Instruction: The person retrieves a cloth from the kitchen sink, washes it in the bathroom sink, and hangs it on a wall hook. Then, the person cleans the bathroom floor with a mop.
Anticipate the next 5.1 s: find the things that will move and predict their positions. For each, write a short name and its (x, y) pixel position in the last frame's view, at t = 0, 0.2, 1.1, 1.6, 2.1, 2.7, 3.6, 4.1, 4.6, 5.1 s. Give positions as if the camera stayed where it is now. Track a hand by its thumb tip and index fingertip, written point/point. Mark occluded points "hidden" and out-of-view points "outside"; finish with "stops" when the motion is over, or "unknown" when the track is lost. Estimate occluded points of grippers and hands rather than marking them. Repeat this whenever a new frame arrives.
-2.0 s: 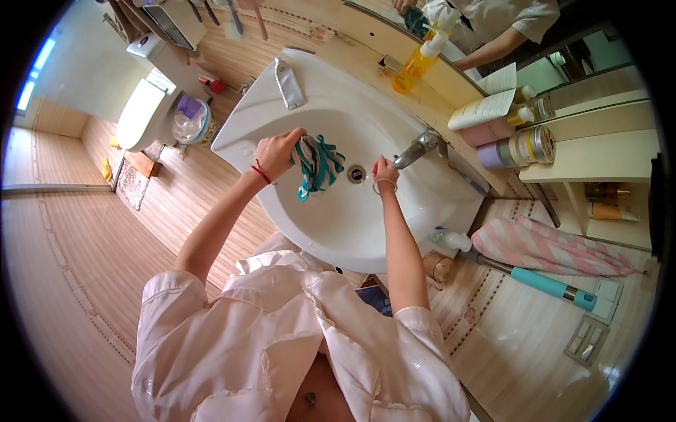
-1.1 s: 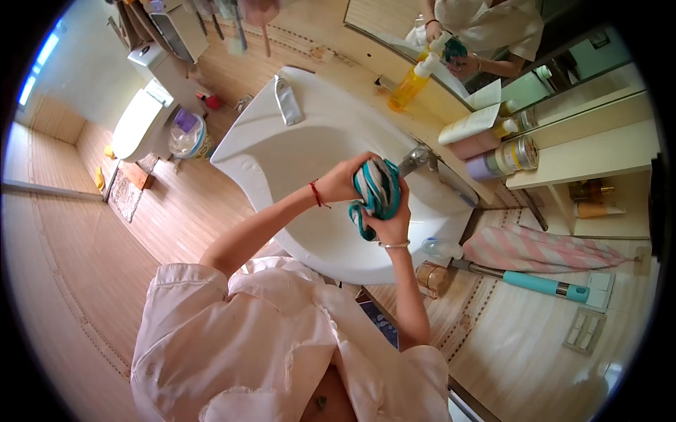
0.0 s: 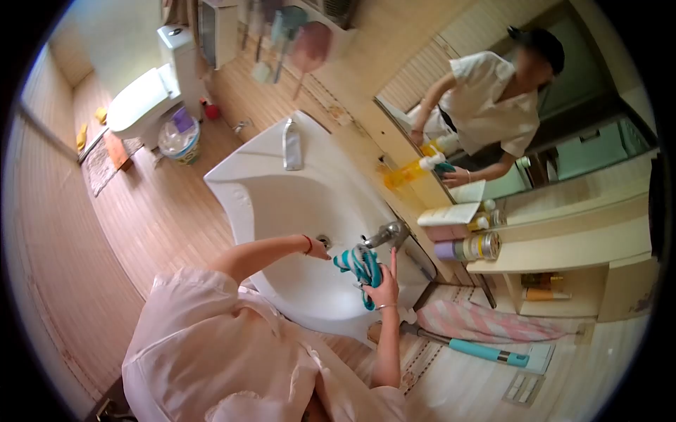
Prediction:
teal striped cloth: (361, 268) (358, 269) (69, 117) hidden hidden hidden (103, 42) (115, 25) outside outside
left hand: (319, 263)/(318, 258) (307, 261)/(313, 248) (59, 127)/(65, 117) unknown
right hand: (364, 284)/(377, 266) (348, 285)/(373, 267) (70, 111)/(74, 105) (62, 66)/(66, 69) unknown

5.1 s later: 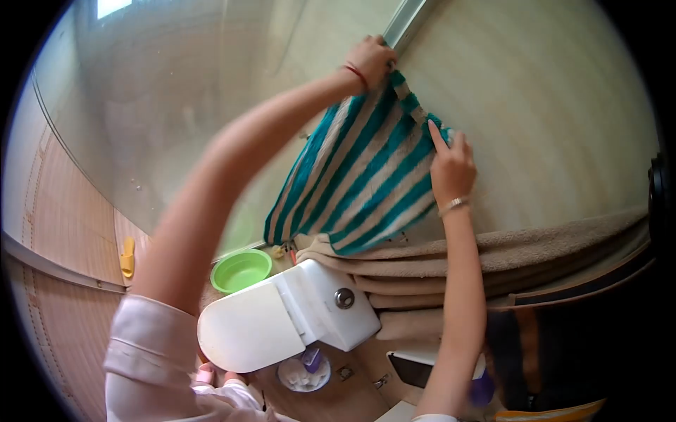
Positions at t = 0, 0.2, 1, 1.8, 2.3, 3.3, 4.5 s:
teal striped cloth: (364, 169) (368, 170) (367, 169) (350, 168) (350, 168) (350, 168) (364, 171)
left hand: (379, 76)/(385, 70) (375, 124)/(377, 115) (382, 126)/(393, 113) (139, 375)/(142, 375) (237, 400)/(233, 397) unknown
right hand: (447, 152)/(432, 130) (411, 156)/(414, 138) (373, 229)/(387, 208) (281, 388)/(279, 379) outside outside (457, 102)/(447, 98)

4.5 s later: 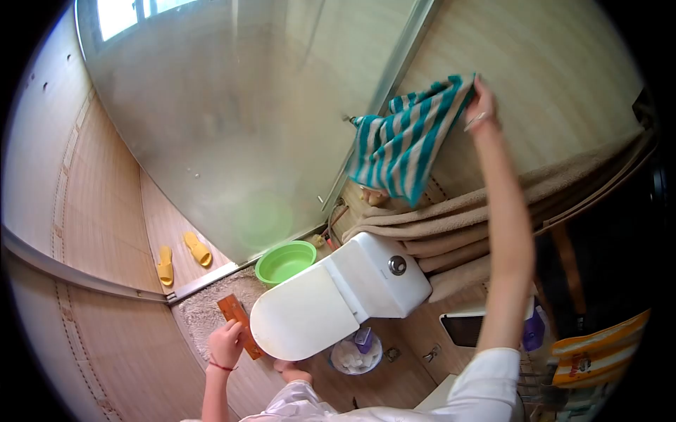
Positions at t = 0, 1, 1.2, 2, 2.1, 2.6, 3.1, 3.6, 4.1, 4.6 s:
teal striped cloth: (410, 139) (384, 206) (397, 172) (405, 153) (403, 153) (407, 164) stops
left hand: (243, 334)/(241, 336) (387, 189)/(397, 181) (407, 122)/(413, 120) (438, 104)/(441, 99) (438, 107)/(439, 97) (336, 280)/(338, 274) outside outside unknown
right hand: (477, 76)/(468, 73) (448, 196)/(428, 186) (458, 150)/(441, 130) (435, 171)/(443, 155) (430, 204)/(437, 190) outside outside outside unknown

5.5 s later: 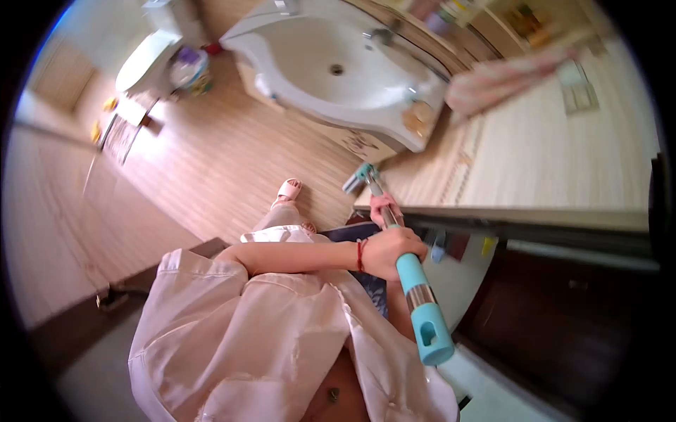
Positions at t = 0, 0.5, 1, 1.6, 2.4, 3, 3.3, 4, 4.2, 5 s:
teal-handled sponge mop: (391, 222) (219, 184) (108, 147) (152, 130) (161, 117) (176, 125) (175, 128) (174, 123) (173, 121) (177, 110)
left hand: (412, 275)/(416, 264) (244, 204)/(240, 186) (58, 148)/(61, 149) (120, 102)/(127, 108) (124, 162)/(122, 173) (122, 161)/(120, 166) (122, 157)/(120, 164) (123, 157)/(121, 165) (123, 157)/(121, 165) (131, 158)/(130, 164)
right hand: (388, 192)/(382, 195) (256, 170)/(261, 174) (132, 142)/(132, 143) (157, 121)/(157, 124) (206, 64)/(208, 68) (236, 36)/(239, 37) (241, 37)/(244, 38) (224, 97)/(225, 101) (198, 120)/(198, 126) (201, 120)/(199, 123)

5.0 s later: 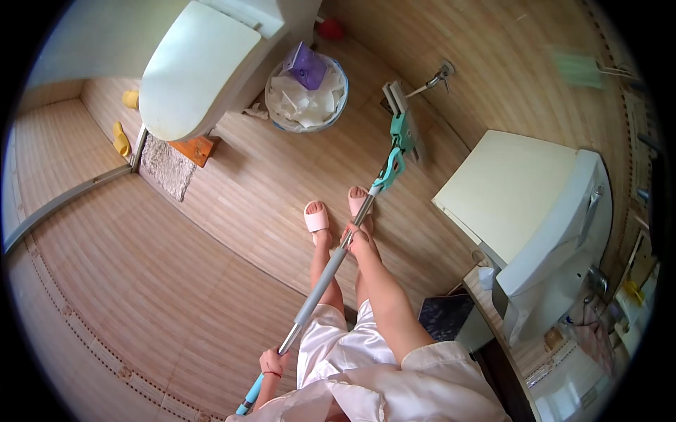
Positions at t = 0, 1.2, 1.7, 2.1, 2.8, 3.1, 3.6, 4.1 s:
teal-handled sponge mop: (338, 256) (344, 255) (345, 257) (346, 257) (338, 280) (337, 270) (334, 255) (338, 258)
left hand: (289, 353)/(283, 351) (304, 353)/(300, 354) (303, 355)/(299, 354) (302, 354)/(297, 353) (305, 384)/(295, 378) (299, 371)/(293, 366) (277, 353)/(273, 348) (281, 355)/(276, 350)
right hand: (349, 221)/(348, 226) (350, 217)/(350, 224) (352, 220)/(352, 226) (352, 219)/(353, 227) (341, 242)/(346, 257) (344, 229)/(347, 241) (344, 212)/(348, 225) (347, 220)/(351, 230)

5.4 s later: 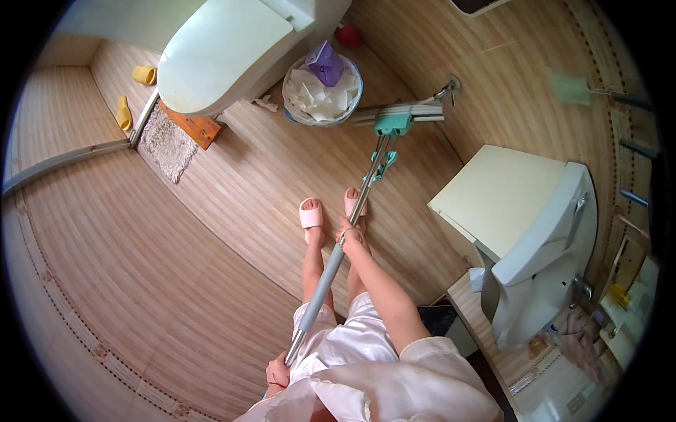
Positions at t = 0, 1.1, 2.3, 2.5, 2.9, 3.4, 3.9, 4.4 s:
teal-handled sponge mop: (338, 253) (334, 268) (339, 256) (343, 256) (346, 271) (337, 269) (340, 257) (339, 262)
left hand: (291, 360)/(289, 356) (293, 369)/(289, 364) (284, 350)/(276, 348) (283, 347)/(276, 344) (286, 366)/(280, 371) (301, 360)/(296, 369) (348, 268)/(334, 267) (345, 266)/(339, 265)
right hand: (340, 217)/(345, 225) (339, 225)/(343, 236) (353, 215)/(356, 226) (359, 215)/(361, 226) (357, 238)/(360, 244) (342, 238)/(354, 235) (364, 213)/(364, 220) (372, 153)/(373, 167)

